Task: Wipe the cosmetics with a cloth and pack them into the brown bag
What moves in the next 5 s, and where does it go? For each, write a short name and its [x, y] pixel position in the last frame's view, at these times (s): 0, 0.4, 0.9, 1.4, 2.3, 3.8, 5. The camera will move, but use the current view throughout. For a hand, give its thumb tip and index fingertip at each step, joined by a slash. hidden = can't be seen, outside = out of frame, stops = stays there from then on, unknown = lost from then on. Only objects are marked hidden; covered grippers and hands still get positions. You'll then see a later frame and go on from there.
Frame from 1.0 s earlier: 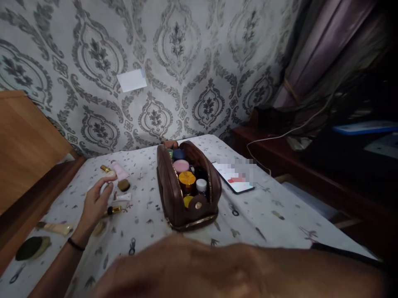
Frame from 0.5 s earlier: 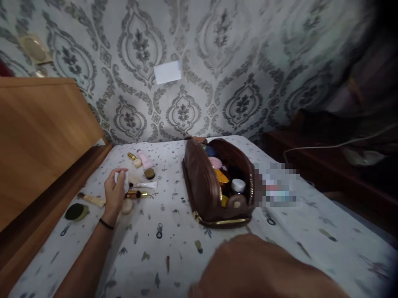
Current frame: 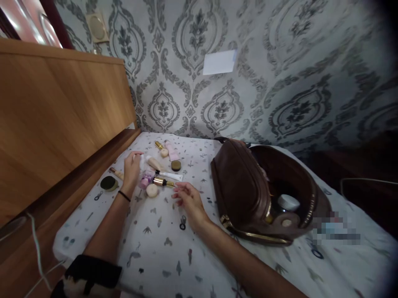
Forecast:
cream cosmetic tube with white cap: [154, 164] [155, 165] [157, 167] [161, 176] [167, 188] [185, 197] [217, 271]
white wiping cloth: hidden hidden hidden [168, 181] [170, 181] [186, 209] hidden
right hand: [177, 191]/[176, 185] [178, 192]/[175, 186] [174, 196]/[171, 191] [171, 197]/[173, 182] [190, 212]/[178, 207] [212, 214]/[206, 201] outside

